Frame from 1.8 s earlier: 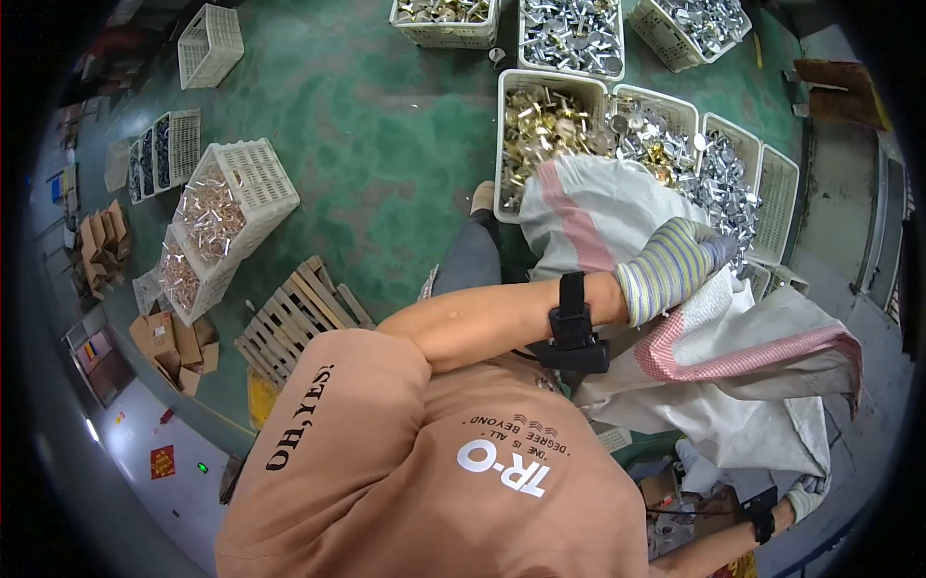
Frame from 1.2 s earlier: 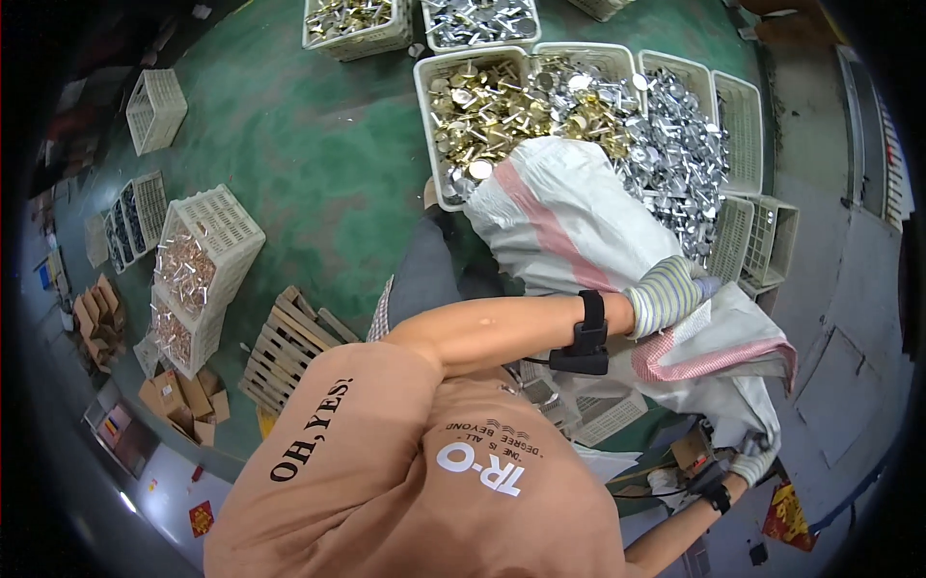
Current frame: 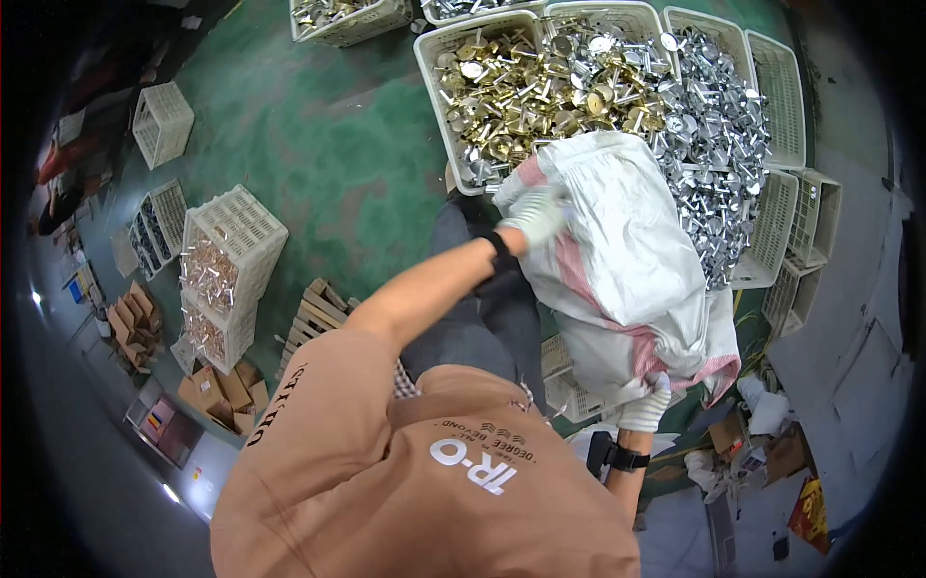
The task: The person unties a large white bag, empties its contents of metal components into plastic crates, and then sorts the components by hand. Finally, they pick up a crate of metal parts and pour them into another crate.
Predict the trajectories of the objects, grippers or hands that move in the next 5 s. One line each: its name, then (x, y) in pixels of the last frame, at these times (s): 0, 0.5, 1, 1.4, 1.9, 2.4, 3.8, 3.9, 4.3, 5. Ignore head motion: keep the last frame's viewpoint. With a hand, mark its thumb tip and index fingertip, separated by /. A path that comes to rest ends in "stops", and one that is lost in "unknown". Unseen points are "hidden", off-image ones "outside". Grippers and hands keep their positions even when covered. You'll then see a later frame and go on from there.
large white woven sack with pink stripe: (625, 260) (622, 250) (637, 265) (629, 281) (614, 305) (583, 298) (665, 403) (671, 401) (664, 395) (657, 408)
left hand: (578, 215)/(576, 204) (526, 198)/(518, 192) (554, 126)/(553, 132) (552, 107)/(554, 111) (520, 150)/(520, 155) (475, 127)/(472, 137) (706, 463)/(687, 451) (707, 466)/(694, 452) (671, 354)/(658, 342) (703, 396)/(707, 384)
right hand: (654, 373)/(648, 374) (639, 392)/(641, 395) (679, 420)/(693, 432) (649, 436)/(672, 453) (627, 449)/(645, 464) (607, 432)/(637, 446) (646, 441)/(646, 433) (657, 445)/(655, 430) (679, 464)/(683, 458) (682, 492)/(677, 485)

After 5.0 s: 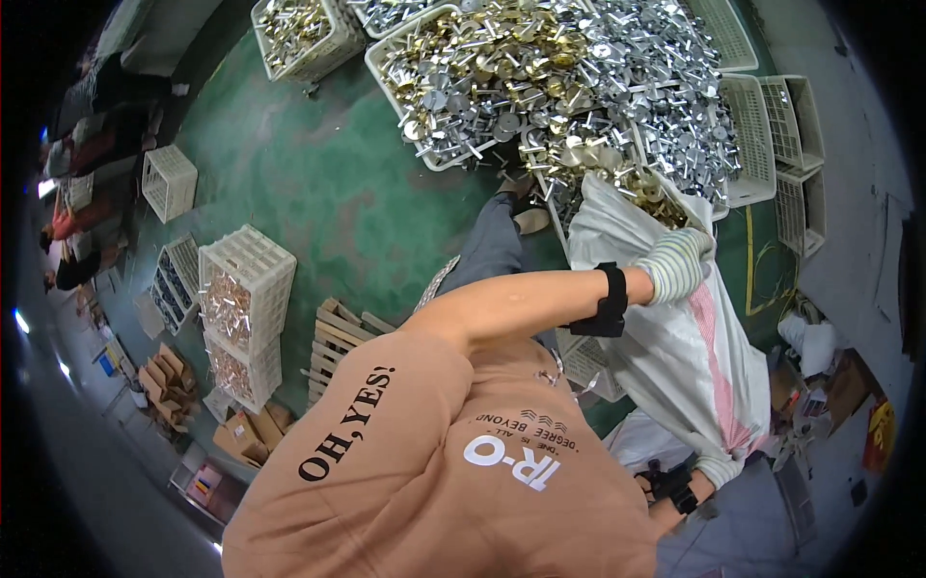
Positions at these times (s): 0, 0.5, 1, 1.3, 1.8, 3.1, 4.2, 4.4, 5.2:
large white woven sack with pink stripe: (673, 325) (688, 338) (776, 319) (824, 307) (842, 284) (865, 208) hidden hidden (858, 132)
left hand: (706, 268)/(706, 255) (749, 250)/(746, 246) (832, 242)/(831, 236) (876, 250)/(876, 245) (808, 187)/(800, 180) (850, 216)/(851, 210) unknown
right hand: (738, 431)/(732, 430) (693, 446)/(695, 439) (762, 413)/(764, 396) (802, 376)/(805, 359) (842, 337)/(843, 334) unknown

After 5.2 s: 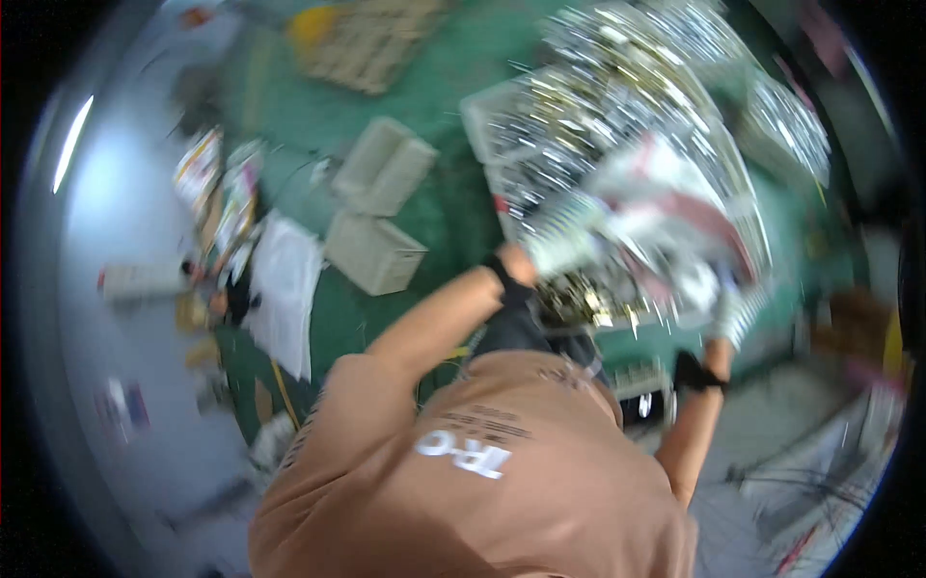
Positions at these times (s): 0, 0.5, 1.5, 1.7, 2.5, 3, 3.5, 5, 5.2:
large white woven sack with pink stripe: (666, 217) (718, 177) (603, 180) (617, 178) (559, 199) (571, 212) (534, 258) (352, 407) (356, 402)
left hand: (602, 243)/(608, 231) (597, 243)/(589, 170) (537, 236)/(510, 192) (532, 246)/(527, 226) (455, 256)/(457, 252) (434, 257)/(437, 257) (455, 323)/(481, 306) (293, 434)/(302, 435) (318, 412)/(322, 414)
right hand: (717, 269)/(761, 260) (727, 125)/(734, 112) (572, 174)/(579, 140) (523, 152)/(530, 107) (546, 193)/(613, 109) (584, 226)/(585, 216) (392, 344)/(383, 337) (460, 364)/(462, 357) (515, 368)/(518, 367)

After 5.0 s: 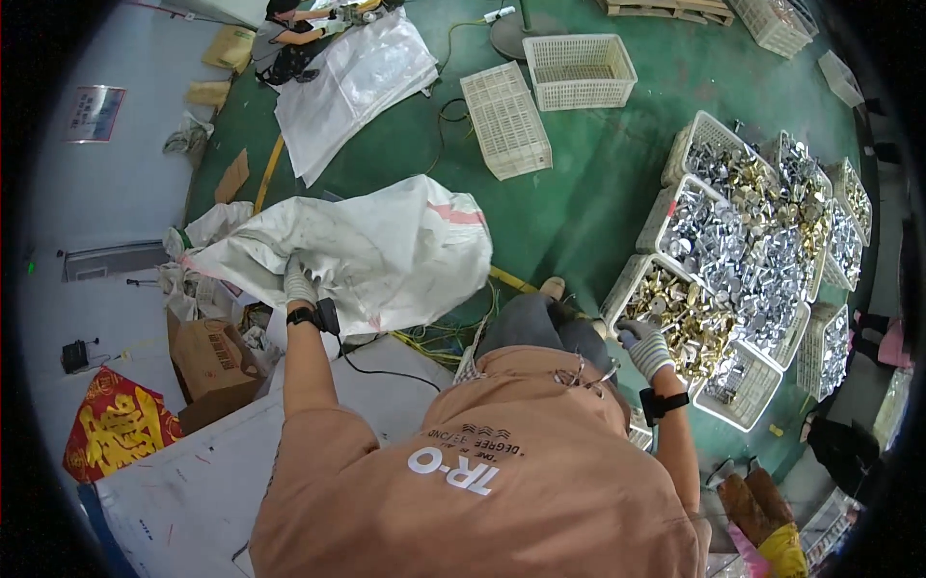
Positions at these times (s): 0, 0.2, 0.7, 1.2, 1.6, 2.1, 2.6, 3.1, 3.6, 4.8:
large white woven sack with pink stripe: (369, 257) (380, 254) (547, 277) stops
gold metal disc with stem: hidden (609, 365) (609, 365) (609, 365) (609, 365) (627, 380) (646, 397) hidden hidden hidden
left hand: (292, 253)/(299, 258) (351, 246)/(346, 249) (562, 283)/(565, 277) (550, 336)/(546, 333) (588, 330)/(588, 330) (611, 293)/(607, 291) (613, 307)/(609, 307) (633, 311)/(631, 309) (694, 357)/(702, 344) (702, 359)/(709, 356)
right hand: (625, 333)/(622, 325) (642, 365)/(638, 362) (654, 438)/(653, 433) (620, 422)/(633, 424) (600, 388)/(603, 394) (595, 371)/(592, 380) (646, 395)/(646, 397) (692, 347)/(700, 350) (696, 350)/(689, 354) (715, 363)/(720, 359)

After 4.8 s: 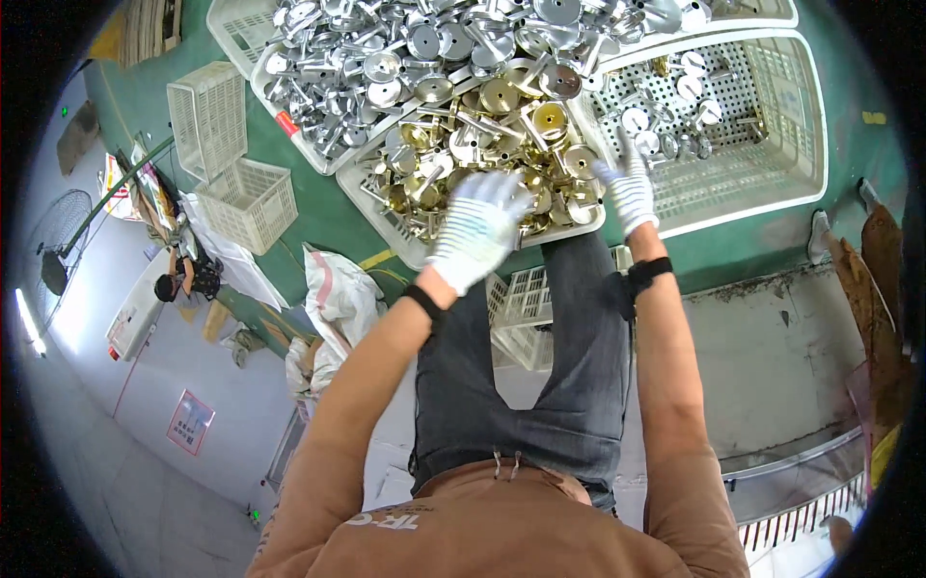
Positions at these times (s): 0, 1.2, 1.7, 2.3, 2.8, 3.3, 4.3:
left hand: (512, 226)/(525, 201) (406, 265)/(404, 245) (412, 345)/(407, 328) (421, 339)/(414, 323) (417, 336)/(413, 324) (420, 332)/(416, 321) (374, 332)/(372, 320)
right hand: (591, 164)/(611, 131) (526, 127)/(499, 86) (595, 8)/outside (462, 133)/(459, 110) (525, 119)/(540, 85) (515, 31)/(518, 6) (410, 183)/(395, 141)

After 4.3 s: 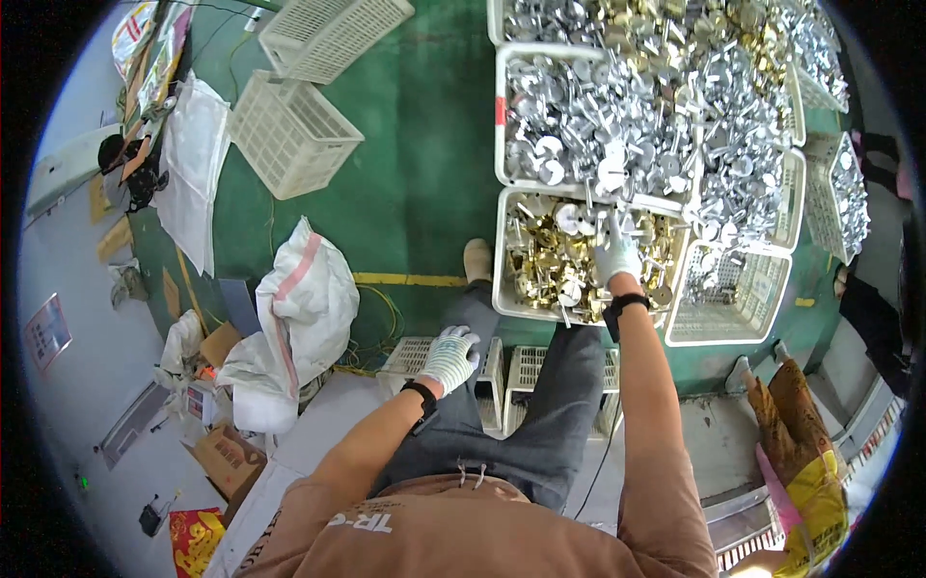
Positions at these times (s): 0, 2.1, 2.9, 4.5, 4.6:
left hand: (472, 353)/(472, 340) (251, 186)/(261, 187) outside unknown
right hand: (602, 248)/(613, 214) (490, 179)/(482, 178) outside unknown

